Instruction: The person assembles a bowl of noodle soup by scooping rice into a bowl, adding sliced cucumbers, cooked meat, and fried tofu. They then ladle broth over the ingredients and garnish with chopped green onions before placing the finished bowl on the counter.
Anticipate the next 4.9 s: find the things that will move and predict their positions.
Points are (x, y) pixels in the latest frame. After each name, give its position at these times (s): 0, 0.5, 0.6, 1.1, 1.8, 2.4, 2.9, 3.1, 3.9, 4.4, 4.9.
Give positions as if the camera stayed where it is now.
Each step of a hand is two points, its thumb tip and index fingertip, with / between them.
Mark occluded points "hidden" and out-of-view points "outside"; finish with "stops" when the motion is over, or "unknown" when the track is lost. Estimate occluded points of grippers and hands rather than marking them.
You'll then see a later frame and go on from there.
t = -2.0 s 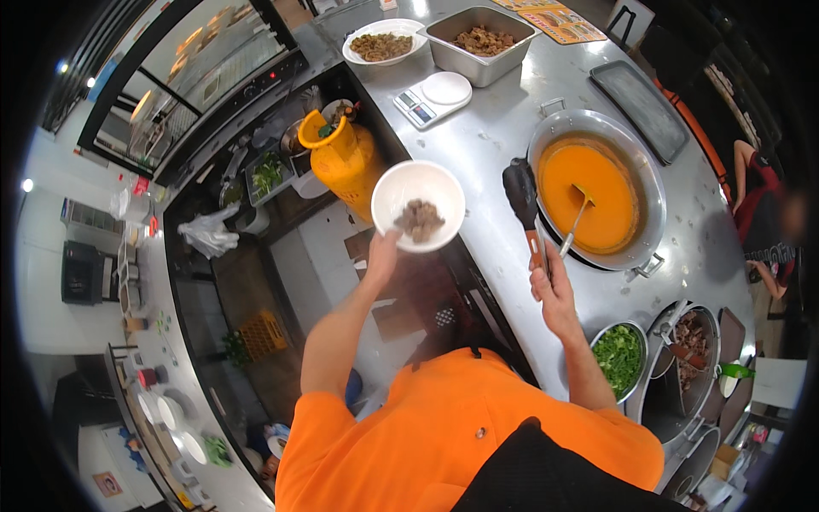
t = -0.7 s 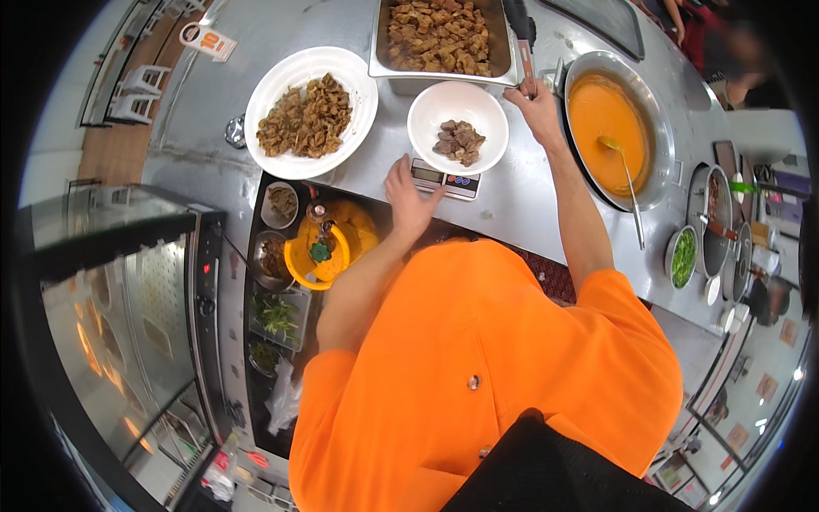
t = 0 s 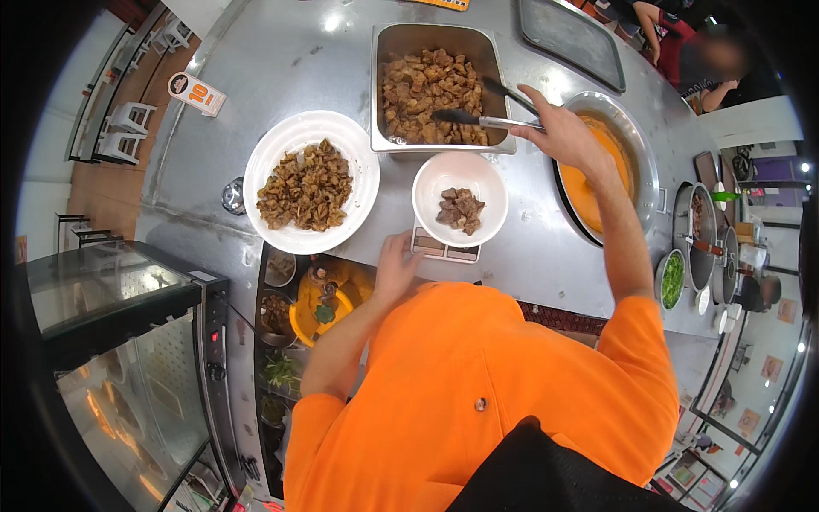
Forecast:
black-tipped metal tongs: (499, 109) (488, 119) (490, 114) (474, 120) (445, 89) (446, 75) (448, 80) (434, 80) (443, 82) (434, 89) (443, 75)
left hand: (420, 255)/(411, 233) (421, 258)/(415, 245) (412, 249)/(408, 242) (399, 232)/(399, 228) stops
right hand: (513, 130)/(530, 110) (492, 134)/(509, 116) (503, 129)/(514, 112) (489, 132)/(493, 117) (461, 103)/(459, 80) (460, 86)/(450, 57) (470, 92)/(463, 66) (452, 92)/(444, 63) (463, 93)/(455, 67) (456, 98)/(450, 76) (469, 83)/(462, 62)

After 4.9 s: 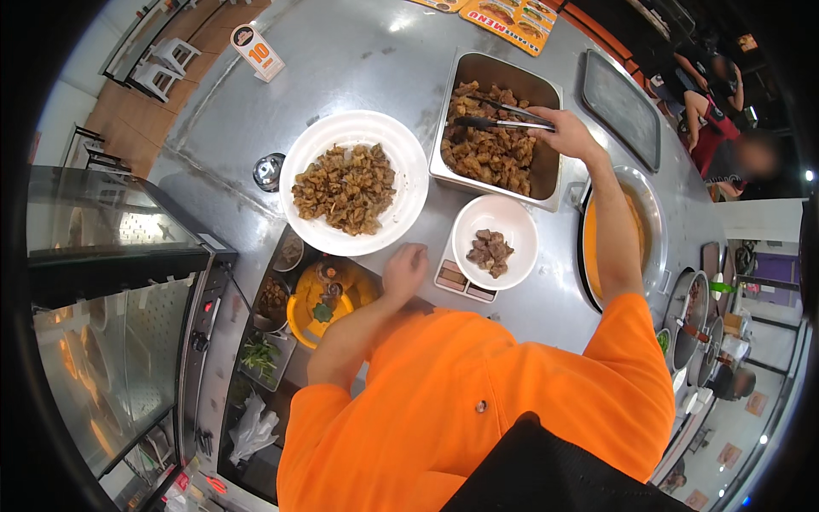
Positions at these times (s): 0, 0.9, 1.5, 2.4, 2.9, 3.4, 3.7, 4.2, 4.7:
black-tipped metal tongs: (508, 118) (499, 135) (503, 138) (553, 251) (558, 251) (557, 255) (571, 203) (573, 193) (518, 241)
clump of browned meat chunks: hidden hidden (475, 138) (502, 230) (493, 224) stops
right hand: (531, 134)/(529, 111) (518, 152)/(519, 124) (519, 155)/(521, 134) (577, 273)/(578, 245) (576, 281)/(583, 247) (576, 289)/(587, 253) (593, 240)/(602, 211) (597, 217)/(596, 193) (541, 276)/(548, 233)

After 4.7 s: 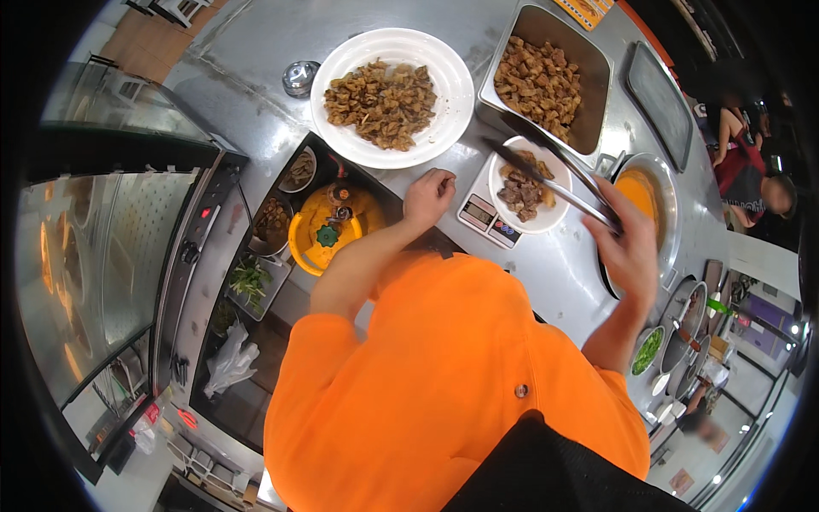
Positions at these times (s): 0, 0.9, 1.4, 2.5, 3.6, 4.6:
white serving bowl with meat: (530, 184) (530, 184) (530, 184) (530, 184) (530, 184) (515, 219)
black-tipped metal tongs: (563, 182) (441, 114) (438, 111) (485, 137) (569, 215) (607, 285)
clump of chopped fried meat bits: hidden (413, 100) (408, 98) (442, 99) (527, 175) hidden
left hand: (452, 183)/(451, 178) (454, 186)/(453, 181) (452, 185)/(453, 179) (451, 183)/(451, 178) (448, 182)/(448, 180) (458, 219)/(458, 213)
right hand: (582, 222)/(594, 180) (457, 137)/(471, 108) (457, 133)/(470, 113) (507, 172)/(512, 151) (576, 255)/(596, 228) (584, 313)/(589, 295)

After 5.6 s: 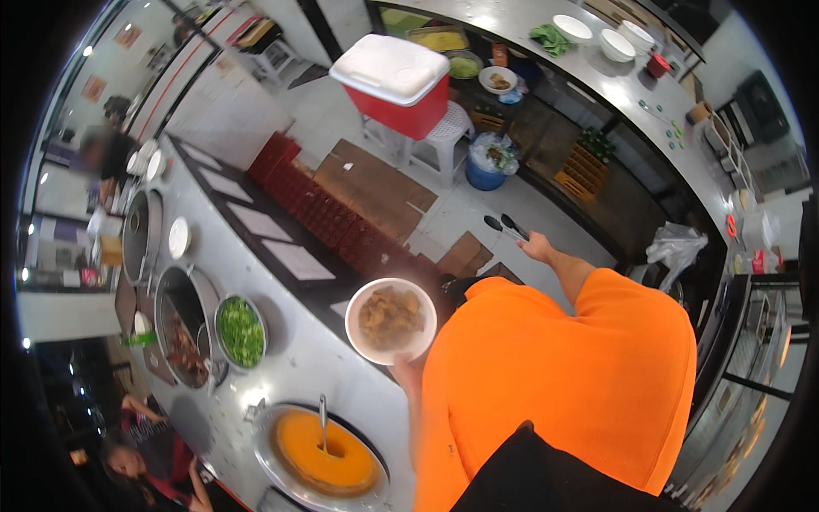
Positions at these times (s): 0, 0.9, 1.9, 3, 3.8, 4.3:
white serving bowl with meat: (390, 321) (408, 169) (451, 148) (458, 149) stops
black-tipped metal tongs: (514, 232) (509, 164) (510, 92) (522, 96) (526, 93) (531, 99)
left hand: (404, 353)/(397, 338) (396, 193)/(400, 188) (435, 164)/(436, 163) (447, 166)/(445, 166) stops
right hand: (515, 241)/(526, 237) (509, 172)/(521, 174) (511, 96)/(522, 92) (533, 102)/(526, 108) (535, 98)/(532, 104) (529, 99)/(532, 106)

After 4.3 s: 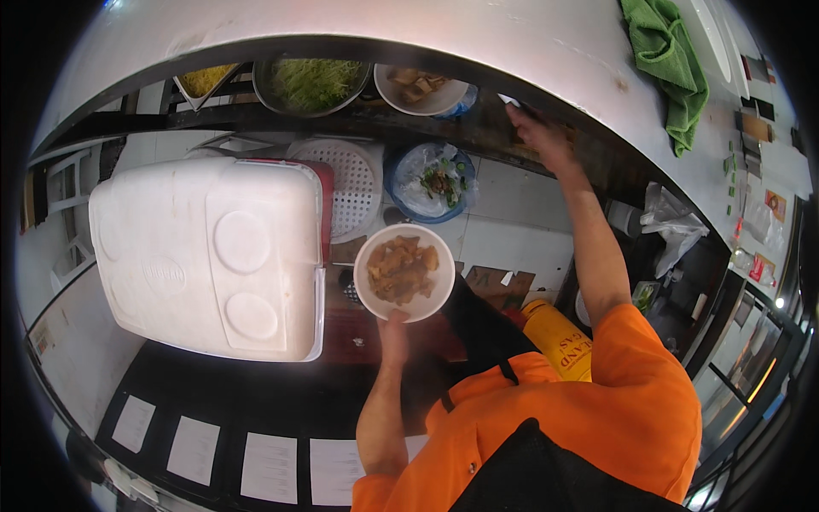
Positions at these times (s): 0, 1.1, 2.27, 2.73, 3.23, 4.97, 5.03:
black-tipped metal tongs: (509, 102) (476, 82) (489, 85) (472, 91) (453, 90) (461, 106) (459, 106)
right hand: (509, 111)/(510, 112) (498, 94)/(505, 73) (511, 89)/(501, 102) (493, 109)/(500, 88) (467, 101)/(478, 93) (489, 121)/(492, 101) (481, 119)/(485, 101)

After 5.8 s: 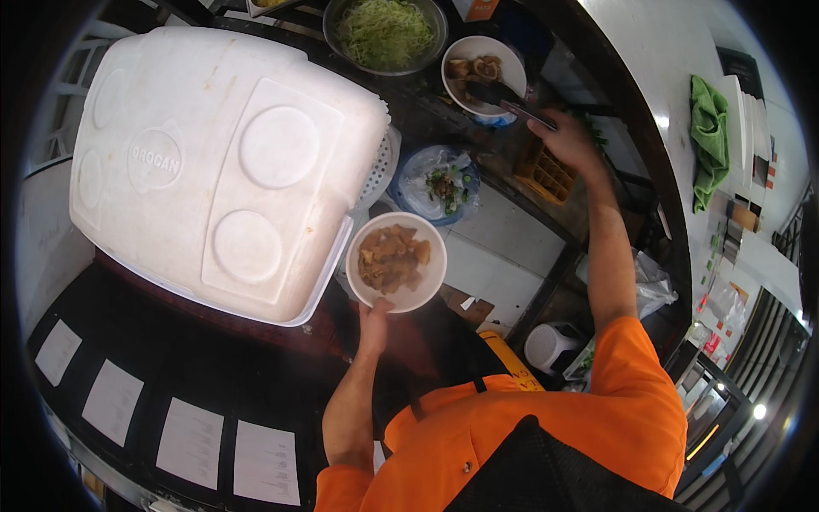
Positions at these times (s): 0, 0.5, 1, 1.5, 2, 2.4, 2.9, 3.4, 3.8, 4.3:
white serving bowl with meat: (397, 262) (403, 250) (419, 201) (409, 200) (400, 213) (402, 217) (406, 206) (410, 195) (409, 199) (397, 304)
black-tipped metal tongs: (512, 105) (521, 114) (495, 207) (510, 178) (503, 94) (506, 95) (521, 167) (491, 208) (494, 194) (523, 202)
marrow bone piece: (467, 90) (472, 88) (426, 215) (403, 227) (395, 235) (396, 237) (401, 226) (405, 217) (406, 222) (398, 329)
marrow bone piece: (457, 69) (457, 69) (457, 69) (457, 69) (457, 69) (463, 72) (464, 145) (416, 193) (414, 199) (403, 308)
left hand: (386, 305)/(380, 287) (391, 292)/(387, 278) (405, 249)/(400, 232) (399, 249)/(392, 232) (389, 258)/(382, 241) (389, 259)/(386, 246) (396, 251)/(388, 234) (403, 241)/(391, 220) (400, 245)/(392, 229) (383, 356)/(379, 325)
right hand: (530, 122)/(537, 115) (547, 133)/(538, 138) (539, 221)/(526, 205) (543, 208)/(538, 184) (522, 118)/(530, 91) (527, 114)/(529, 98) (553, 190)/(545, 170) (527, 229)/(522, 195) (530, 223)/(529, 187) (534, 252)/(521, 227)

